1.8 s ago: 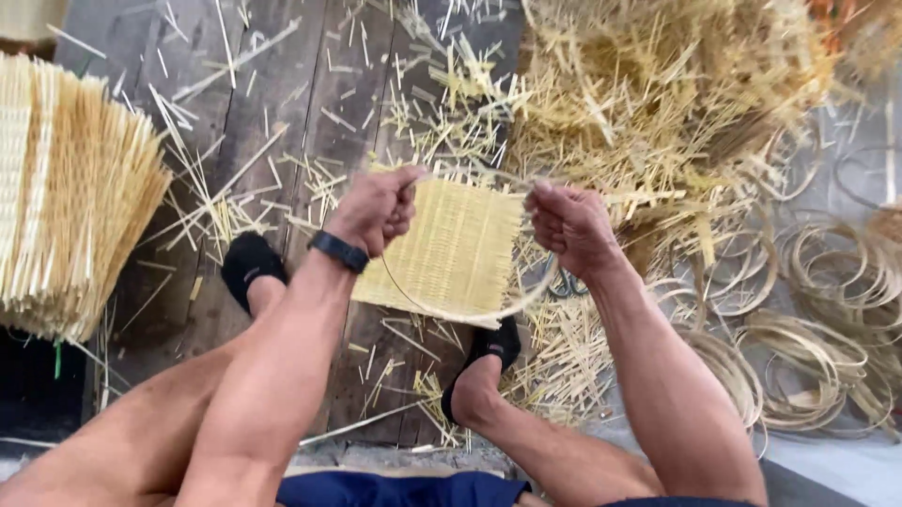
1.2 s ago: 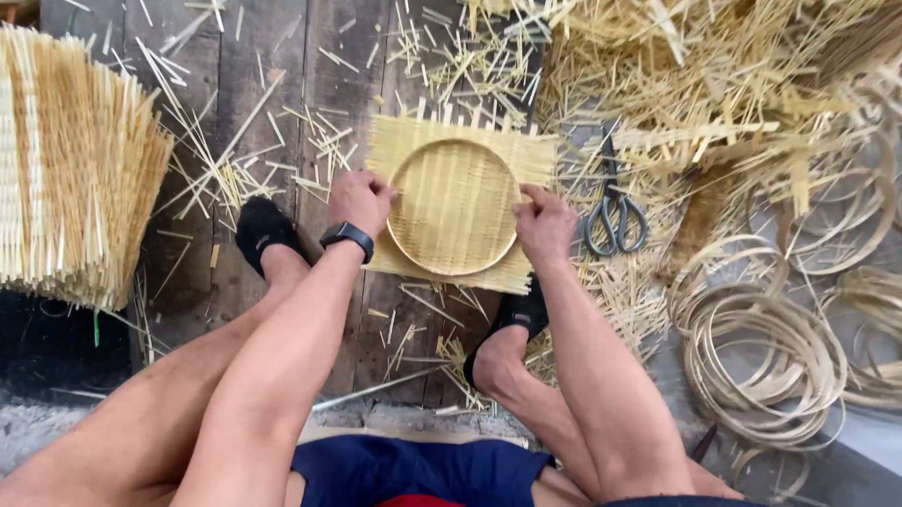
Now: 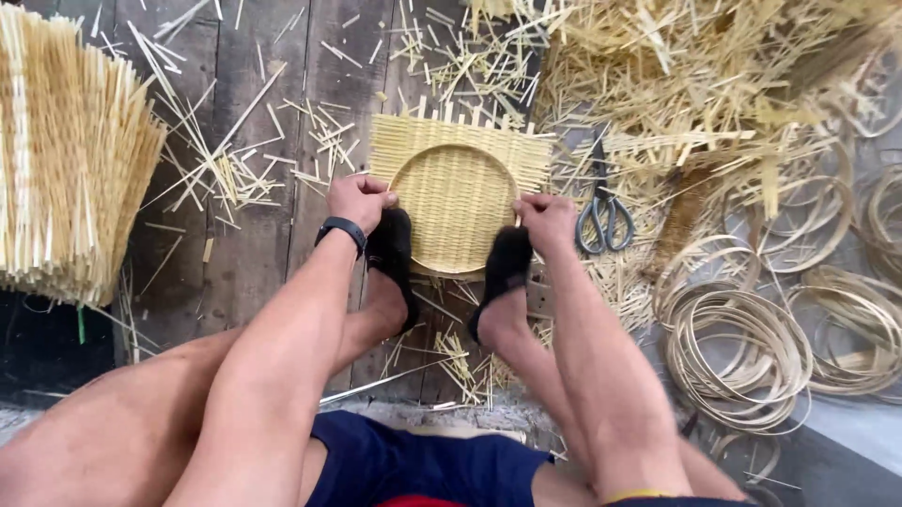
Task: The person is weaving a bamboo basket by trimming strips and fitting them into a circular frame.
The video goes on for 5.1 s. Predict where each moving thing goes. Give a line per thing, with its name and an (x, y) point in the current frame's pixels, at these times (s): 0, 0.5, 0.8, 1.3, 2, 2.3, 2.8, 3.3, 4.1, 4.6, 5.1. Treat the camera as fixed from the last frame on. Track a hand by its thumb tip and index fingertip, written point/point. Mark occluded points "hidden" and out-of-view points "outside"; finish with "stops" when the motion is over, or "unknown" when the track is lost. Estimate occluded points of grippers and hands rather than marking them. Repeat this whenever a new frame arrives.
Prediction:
woven bamboo mat: (454, 200) (466, 174) (472, 171) (448, 217) (449, 215) (450, 206) (486, 191) (489, 191) (464, 198) (477, 198) (489, 205)
bamboo hoop: (452, 208) (460, 209) (462, 206) (444, 232) (444, 225) (442, 211) (454, 185) (461, 201) (447, 210) (458, 210) (462, 214)
round wooden mold with handle: hidden hidden hidden hidden hidden hidden (456, 180) (464, 198) (449, 206) (461, 207) (467, 213)
large dark scissors: (602, 201) (602, 201) (602, 201) (602, 201) (602, 201) (602, 201) (617, 178) (597, 244) (549, 250) (526, 214) (535, 214)
left hand: (390, 196)/(383, 190) (453, 149)/(458, 137) (449, 144)/(462, 143) (444, 158)/(446, 166) (449, 153)/(437, 159) (448, 155)/(439, 140) (411, 237)/(430, 217) (476, 236)/(472, 167) (470, 232)/(442, 172) (471, 239)/(454, 168) (459, 242)/(477, 175)
right hand: (517, 203)/(525, 199) (415, 264)/(415, 213) (415, 241)/(414, 198) (472, 162)/(466, 160) (493, 158)/(489, 168) (571, 164)/(573, 158) (604, 232)/(625, 213) (582, 263)/(587, 263) (536, 249)/(557, 250) (541, 225)/(560, 218) (539, 215)/(563, 204)

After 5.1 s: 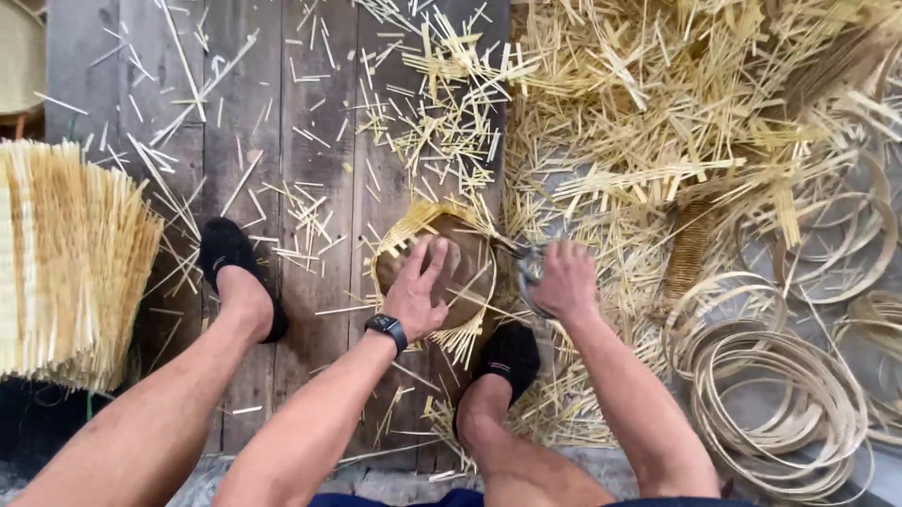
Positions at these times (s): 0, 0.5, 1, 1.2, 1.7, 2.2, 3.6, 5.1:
round wooden mold with handle: (440, 270) (449, 275) (443, 274) (448, 281) (442, 273) (444, 282) (429, 274) (419, 273)
left hand: (438, 298)/(443, 233) (436, 296)/(449, 238) (432, 298)/(454, 246) (431, 307)/(459, 257) (466, 308)/(463, 267) (447, 328)/(468, 292) (439, 304)/(433, 230) (447, 306)/(450, 269)
right hand: (523, 262)/(551, 247) (531, 259)/(554, 252) (545, 272)/(570, 249) (529, 272)/(552, 253) (517, 262)/(540, 237) (530, 263)/(537, 256) (539, 266)/(549, 267) (526, 266)/(541, 263)

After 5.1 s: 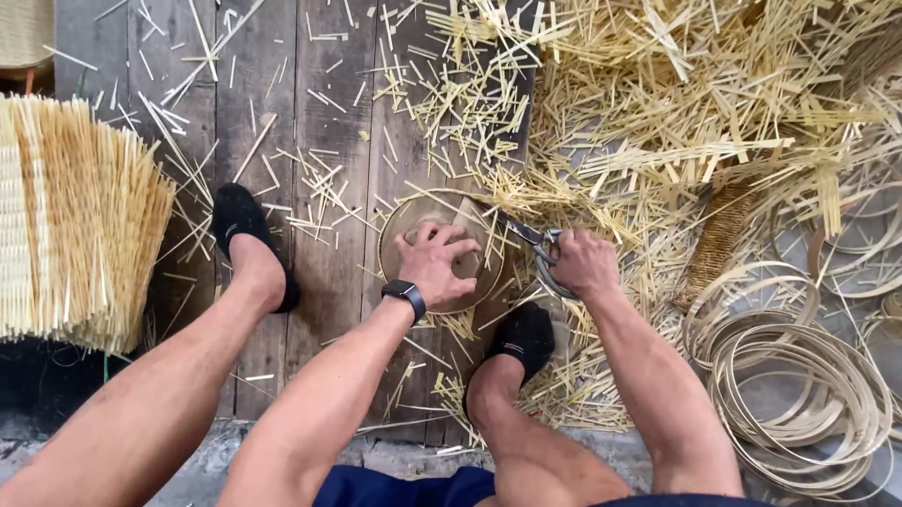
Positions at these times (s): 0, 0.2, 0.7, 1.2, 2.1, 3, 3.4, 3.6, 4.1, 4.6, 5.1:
woven bamboo mat: hidden hidden hidden hidden hidden hidden hidden hidden (475, 211) (415, 267) outside
bamboo hoop: (441, 252) (446, 255) (450, 261) (457, 256) (460, 264) (443, 250) (450, 244) (443, 254) (475, 226) (415, 267) outside
round wooden mold with handle: (443, 252) (447, 255) (451, 261) (456, 260) (458, 266) (446, 250) (454, 244) (452, 251) (486, 237) (566, 261) (580, 284)
large dark scissors: (536, 242) (528, 236) (520, 235) (629, 214) stops
left hand: (469, 287)/(474, 250) (466, 295)/(477, 259) (456, 314)/(480, 282) (473, 212)/(467, 190) (422, 218)/(415, 219) (404, 271)/(412, 279) (422, 285)/(428, 277) (412, 283)/(414, 273) (434, 220)/(440, 204) (366, 269)/(368, 272) outside
right hand: (552, 252)/(568, 250) (534, 250)/(565, 234) (534, 247)/(558, 242) (580, 259)/(606, 247) (516, 278)/(523, 283) (497, 278)/(500, 282) (490, 280)/(490, 280) (495, 285)/(514, 273) (471, 258)/(495, 232) (579, 285)/(578, 266) (590, 306)/(584, 280)

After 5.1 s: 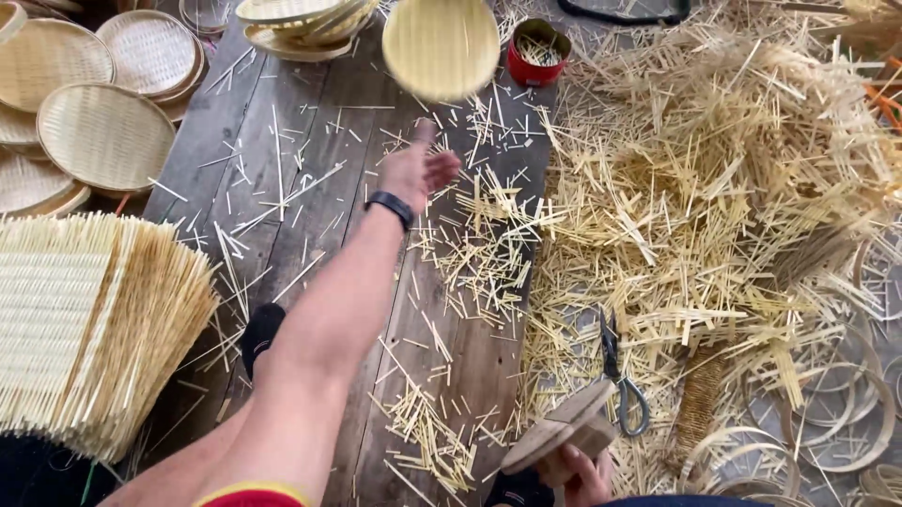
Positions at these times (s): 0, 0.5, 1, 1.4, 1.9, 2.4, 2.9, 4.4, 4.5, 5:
woven bamboo mat: (440, 45) (431, 3) (431, 3) (431, 3) (431, 3) (431, 3) hidden hidden hidden hidden
bamboo hoop: (440, 45) (431, 3) (431, 3) (431, 3) (431, 3) (431, 3) hidden hidden hidden hidden
round wooden mold with handle: (564, 430) (478, 387) (465, 342) (464, 339) (451, 335) (451, 335) hidden hidden hidden hidden
woven bamboo mat: (49, 310) (49, 310) (28, 290) (22, 291) outside outside (438, 349) (457, 336) stops
left hand: (429, 136)/(437, 153) (441, 365)/(445, 364) (159, 283)/(115, 263) (109, 311)/(49, 296) (65, 318)/(4, 315) outside (387, 409)/(410, 389) (439, 409)/(473, 353) stops
right hand: (574, 450)/(567, 425) (538, 395)/(502, 384) (488, 388)/(477, 385) (480, 390)/(467, 396) (493, 395)/(477, 398) (513, 398)/(494, 397) (543, 366)/(518, 365) (588, 396)/(593, 392) (660, 437)/(666, 434) outside

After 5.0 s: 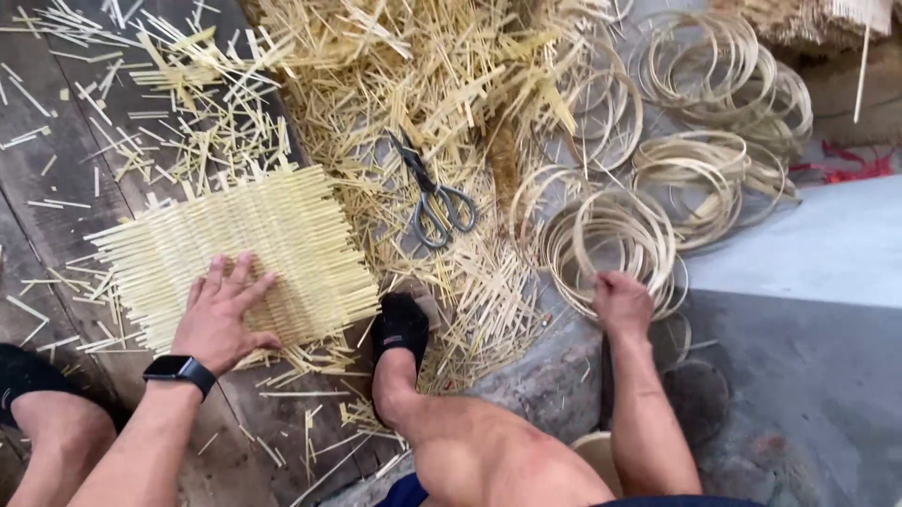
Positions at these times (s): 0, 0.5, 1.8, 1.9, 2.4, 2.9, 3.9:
woven bamboo mat: (237, 268) (249, 286) stops
bamboo hoop: (623, 242) (667, 225) (291, 205) (294, 219) (258, 217) (251, 290) (258, 273)
left hand: (281, 343)/(276, 269) (271, 308)/(249, 261) (169, 233)/(201, 234) (161, 239)/(193, 241) (145, 255)/(182, 245) (105, 274)/(139, 291) (135, 286)/(157, 283)
right hand: (597, 279)/(598, 275) (639, 268)/(634, 264) (605, 245)/(619, 233) (563, 242)/(574, 224) (291, 182)/(290, 208) (286, 162)/(284, 194) (323, 221)/(325, 219)

